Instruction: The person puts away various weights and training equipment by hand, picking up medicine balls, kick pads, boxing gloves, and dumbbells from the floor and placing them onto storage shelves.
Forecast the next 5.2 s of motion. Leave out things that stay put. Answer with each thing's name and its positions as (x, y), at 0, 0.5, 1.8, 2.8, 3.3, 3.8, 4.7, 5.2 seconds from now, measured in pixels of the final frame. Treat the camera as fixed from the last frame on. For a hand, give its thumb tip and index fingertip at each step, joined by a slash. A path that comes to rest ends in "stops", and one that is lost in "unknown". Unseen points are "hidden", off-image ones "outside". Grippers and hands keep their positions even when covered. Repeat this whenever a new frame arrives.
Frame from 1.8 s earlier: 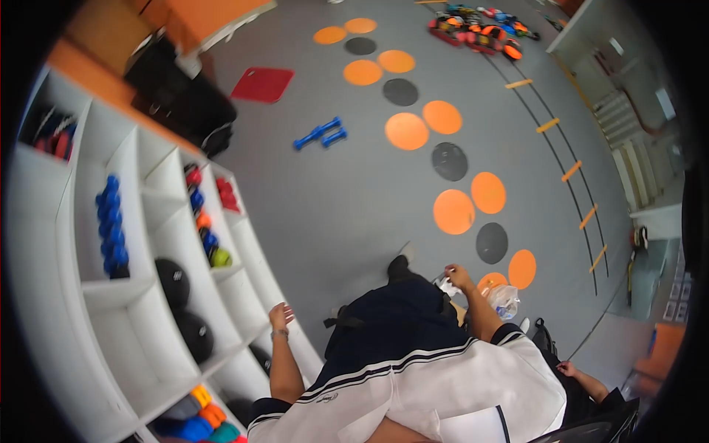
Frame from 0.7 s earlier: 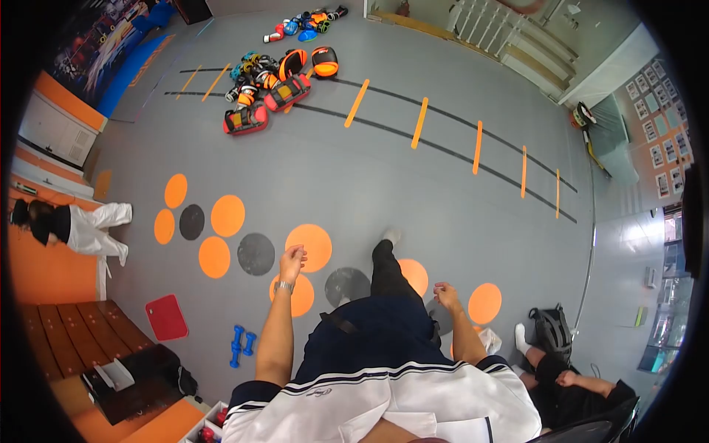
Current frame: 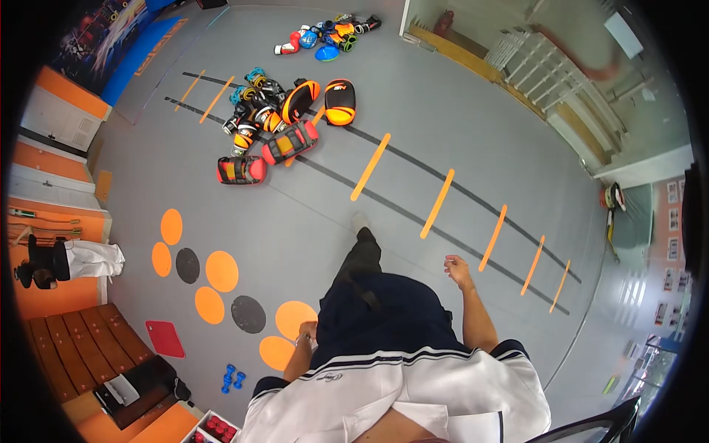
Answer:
black and orange kick pad: (340, 102) (340, 102) (340, 102) (329, 70) (342, 62) (347, 112) outside outside
left hand: (317, 320)/(319, 325) (327, 118)/(330, 121) (341, 79)/(339, 86) (339, 69)/(332, 89) (380, 61)/(386, 85) (407, 97)/(426, 153) outside outside
right hand: (446, 261)/(445, 257) (463, 166)/(461, 165) (331, 56)/(329, 58) (327, 50)/(312, 56) (327, 39)/(293, 46) (311, 72)/(262, 101) outside outside

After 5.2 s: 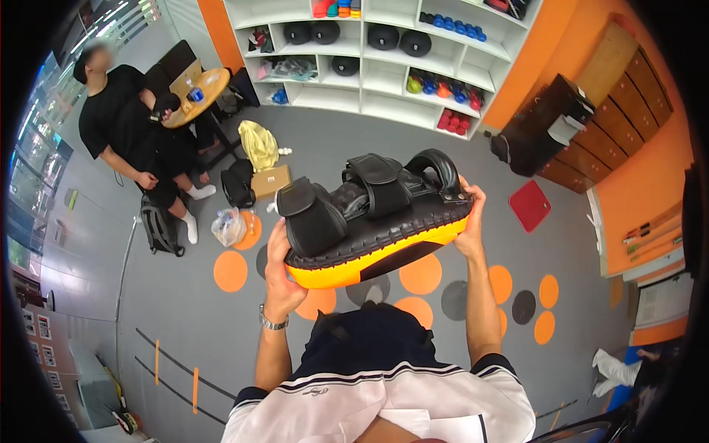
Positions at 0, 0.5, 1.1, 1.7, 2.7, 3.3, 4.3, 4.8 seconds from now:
black and orange kick pad: (374, 225) (335, 80) (323, 5) outside outside outside outside outside
left hand: (317, 263)/(294, 231) (297, 98)/(277, 78) outside/(287, 2) outside outside outside outside outside
right hand: (431, 222)/(465, 185) (377, 74)/(392, 46) outside outside outside outside outside outside

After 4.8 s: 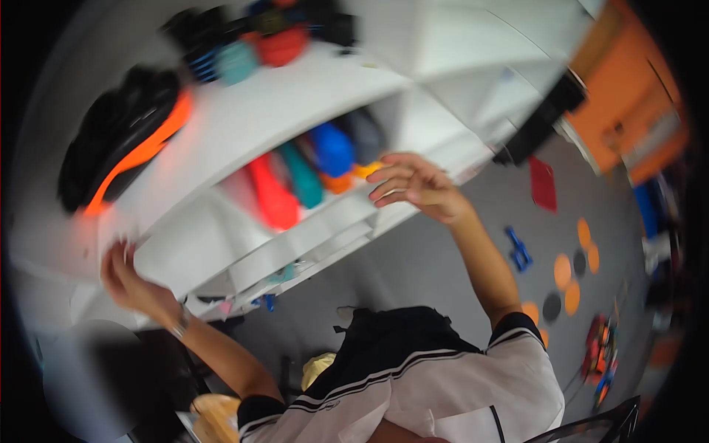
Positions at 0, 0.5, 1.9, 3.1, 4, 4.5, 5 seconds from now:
black and orange kick pad: hidden hidden (597, 372) (597, 372) (597, 372) (598, 372) (614, 377)
left hand: (113, 253)/(110, 245) (418, 266)/(420, 263) (574, 317)/(570, 316) (602, 385)/(600, 385) (608, 372)/(606, 366) (604, 364)/(599, 362) (617, 373)/(614, 371)
right hand: (409, 196)/(381, 155) (514, 346)/(511, 340) (560, 412)/(557, 412) (592, 428)/(591, 428) (614, 379)/(614, 376) (601, 374)/(597, 376) (618, 378)/(616, 378)

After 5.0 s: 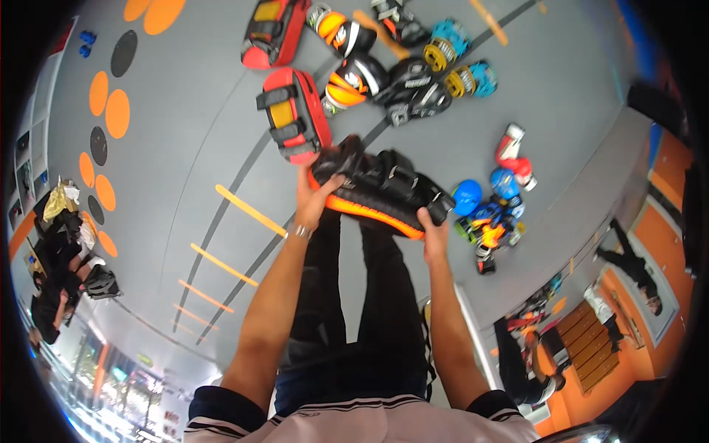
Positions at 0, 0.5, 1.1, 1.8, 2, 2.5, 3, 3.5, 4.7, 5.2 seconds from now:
black and orange kick pad: (380, 192) (221, 298) (143, 362) (148, 387) (143, 386) (135, 375) (83, 340) (42, 291) hidden hidden
left hand: (344, 178)/(323, 156) (154, 344)/(136, 306) (150, 384)/(148, 372) (164, 370)/(164, 360) (161, 366)/(162, 354) (159, 370)/(160, 354) (109, 352)/(112, 332) (71, 317)/(72, 297) unknown
right hand: (420, 211)/(427, 204) (312, 316)/(345, 247) (144, 373)/(114, 337) (157, 440)/(118, 425) (153, 442)/(116, 430) (142, 424)/(101, 402) (83, 384)/(43, 342) unknown

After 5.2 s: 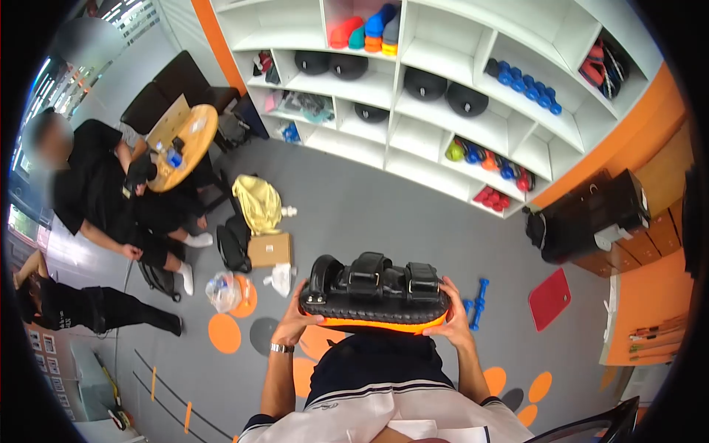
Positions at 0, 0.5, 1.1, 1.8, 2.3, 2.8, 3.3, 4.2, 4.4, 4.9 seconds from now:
black and orange kick pad: (374, 297) (333, 95) outside outside outside outside outside hidden hidden hidden
left hand: (325, 322)/(308, 281) (294, 134)/(276, 122) outside outside outside outside outside (367, 125)/(369, 127) (387, 165)/(385, 167) (480, 273)/(477, 272)
right hand: (422, 334)/(439, 284) (382, 107)/(385, 70) outside outside outside outside outside (356, 258)/(356, 263) (355, 273)/(354, 278) (341, 298)/(338, 301)

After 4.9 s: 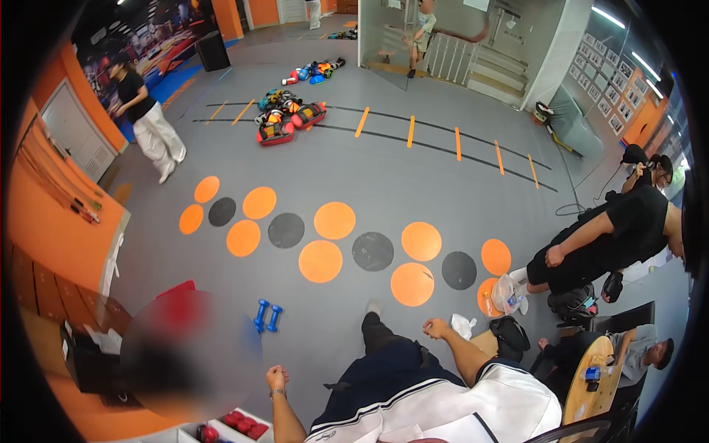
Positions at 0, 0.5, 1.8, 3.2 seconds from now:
left hand: (279, 365)/(281, 366) (300, 301)/(302, 304) (304, 130)/(302, 133) (306, 62)/(307, 64)
right hand: (422, 331)/(422, 328) (403, 227)/(404, 226) (363, 83)/(362, 84) (357, 49)/(358, 51)

